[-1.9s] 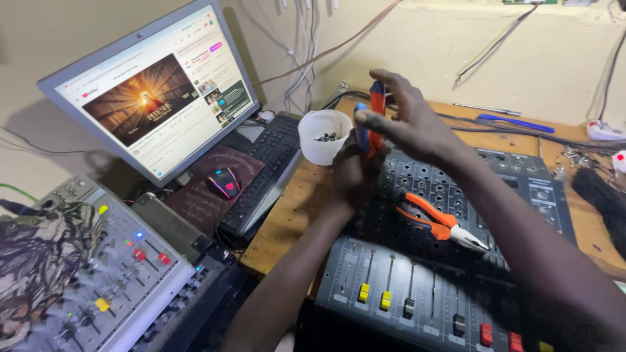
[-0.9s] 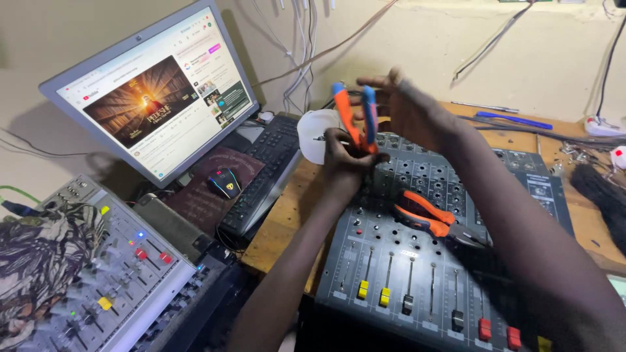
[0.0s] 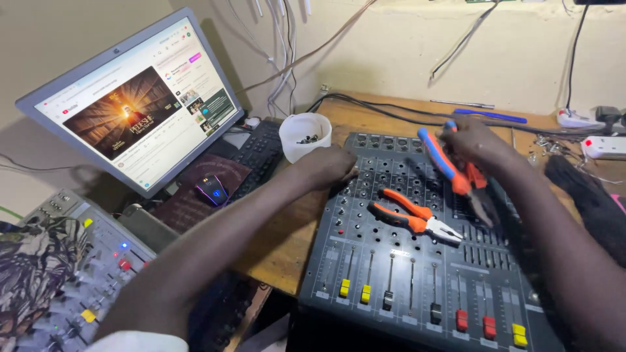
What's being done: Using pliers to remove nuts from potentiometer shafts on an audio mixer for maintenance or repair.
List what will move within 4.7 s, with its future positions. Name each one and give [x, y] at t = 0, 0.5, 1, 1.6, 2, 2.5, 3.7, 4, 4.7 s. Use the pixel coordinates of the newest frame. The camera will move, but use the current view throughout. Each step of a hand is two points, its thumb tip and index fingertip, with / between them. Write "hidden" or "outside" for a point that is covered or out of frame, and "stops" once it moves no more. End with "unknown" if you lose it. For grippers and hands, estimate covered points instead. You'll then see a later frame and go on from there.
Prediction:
blue and red handled pliers: [462, 179] [461, 196] [457, 191] [469, 192] stops
orange and black handled pliers: [417, 219] [417, 219] [417, 219] [417, 219] [417, 219] [417, 219] [381, 160] [350, 149] [358, 162]
left hand: [359, 169]/[347, 170] [364, 175]/[349, 173] [369, 168]/[358, 165] [369, 161]/[358, 159] [606, 278]/[625, 284] [594, 265]/[609, 261] [345, 176]/[350, 169] [348, 172]/[352, 168] [358, 159]/[360, 153]
right hand: [440, 135]/[443, 144] [439, 154]/[448, 154] [462, 173]/[463, 160] [509, 194]/[509, 182] outside outside/[625, 202] [360, 116]/[364, 126] [347, 126]/[347, 103] [352, 118]/[348, 109]

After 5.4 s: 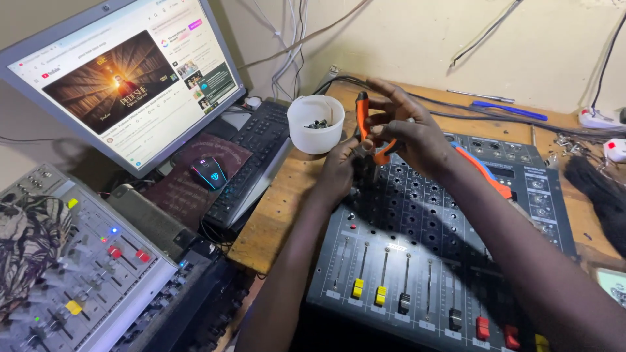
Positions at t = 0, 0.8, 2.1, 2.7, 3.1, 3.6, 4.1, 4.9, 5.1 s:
orange and black handled pliers: [372, 147] [367, 146] [371, 149] [371, 148] [366, 134] [365, 138] [372, 151] [363, 161] [364, 161]
left hand: [374, 137]/[383, 139] [338, 161]/[345, 164] [356, 163]/[349, 166] [349, 162]/[348, 167] [343, 170]/[359, 174] [350, 166]/[355, 161] [355, 175]/[361, 160] [352, 171]/[350, 161] [342, 164]/[351, 168]
right hand: [375, 133]/[367, 81] [361, 128]/[360, 95] [375, 108]/[370, 86] [378, 116]/[376, 90] [348, 134]/[363, 102] [371, 107]/[359, 91] [393, 122]/[380, 88] [359, 145]/[351, 119] [367, 147]/[354, 121]

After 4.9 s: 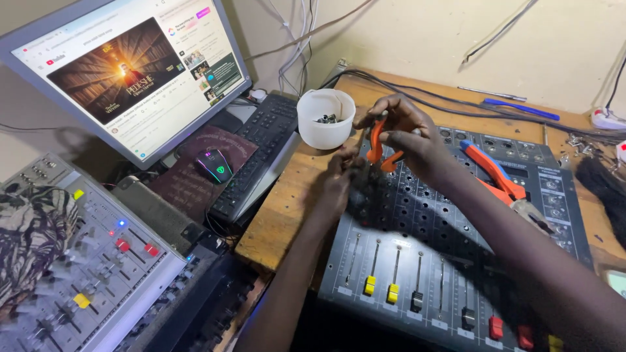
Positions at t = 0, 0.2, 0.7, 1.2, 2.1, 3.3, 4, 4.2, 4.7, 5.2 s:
orange and black handled pliers: [379, 154] [380, 153] [377, 158] [380, 157] [370, 153] [376, 153] [379, 139] [383, 150] [453, 173] [475, 226]
left hand: [367, 164]/[364, 154] [355, 156]/[362, 161] [352, 161]/[358, 157] [371, 154]/[373, 144] [344, 163]/[356, 162] [354, 159]/[367, 148] [357, 148]/[354, 142] [357, 163]/[357, 152] [370, 184]/[378, 176] [379, 179]/[372, 167]
right hand: [379, 137]/[371, 110] [386, 140]/[374, 113] [374, 136]/[356, 106] [388, 139]/[375, 102] [381, 127]/[355, 140] [381, 126]/[385, 95] [401, 106]/[388, 72] [408, 117]/[400, 85] [469, 120]/[458, 109] [461, 161]/[445, 163]

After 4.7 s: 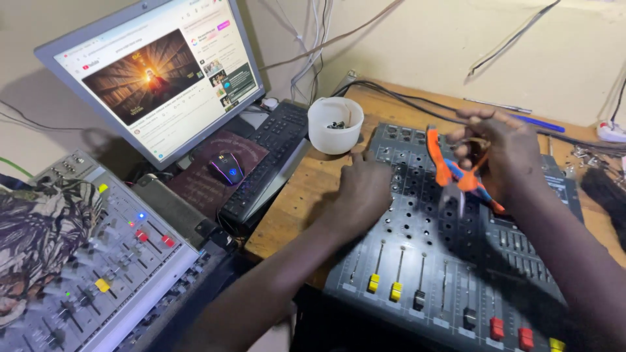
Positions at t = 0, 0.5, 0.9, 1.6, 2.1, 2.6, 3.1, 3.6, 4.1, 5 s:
orange and black handled pliers: [454, 176] [475, 228] [470, 239] stops
left hand: [376, 187]/[383, 181] [384, 183]/[378, 172] [383, 189]/[379, 175] [379, 180]/[378, 173] [392, 188]/[381, 179] [389, 186]/[379, 179] [385, 183]/[375, 176] [386, 182]/[379, 175] [383, 181]/[377, 175] [391, 181]/[383, 176]
right hand: [470, 127]/[460, 117] [462, 167]/[447, 168] [441, 187]/[434, 187] [425, 169]/[421, 161] [432, 173]/[427, 164] [433, 170]/[429, 161] [432, 171]/[428, 161] [429, 170]/[427, 161] [430, 171]/[425, 163] [443, 169]/[438, 160]

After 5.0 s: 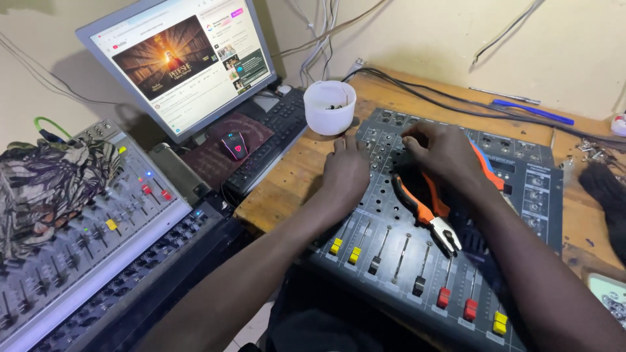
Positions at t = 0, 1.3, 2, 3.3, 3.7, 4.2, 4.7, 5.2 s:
left hand: [363, 156]/[356, 151] [359, 163]/[357, 159] [363, 156]/[358, 147] [372, 158]/[360, 150] [367, 150]/[356, 138] [367, 150]/[358, 140] [371, 148]/[355, 140] [374, 151]/[359, 152]

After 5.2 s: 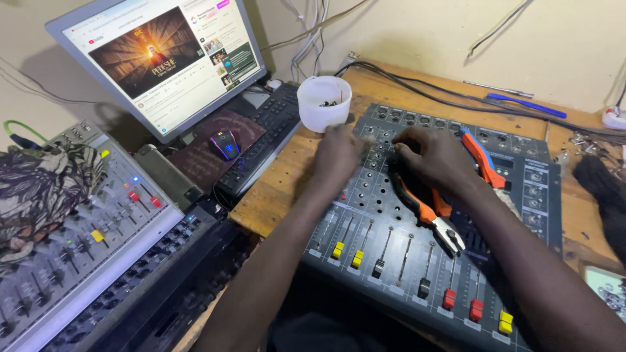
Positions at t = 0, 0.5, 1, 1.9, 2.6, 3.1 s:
left hand: [372, 151]/[357, 151] [352, 145]/[353, 141] [343, 138]/[351, 127] [336, 151]/[342, 138] [326, 159]/[331, 147] [339, 171]/[345, 160]
right hand: [398, 147]/[395, 139] [360, 153]/[362, 144] [355, 148]/[358, 143] [355, 152]/[355, 140] stops

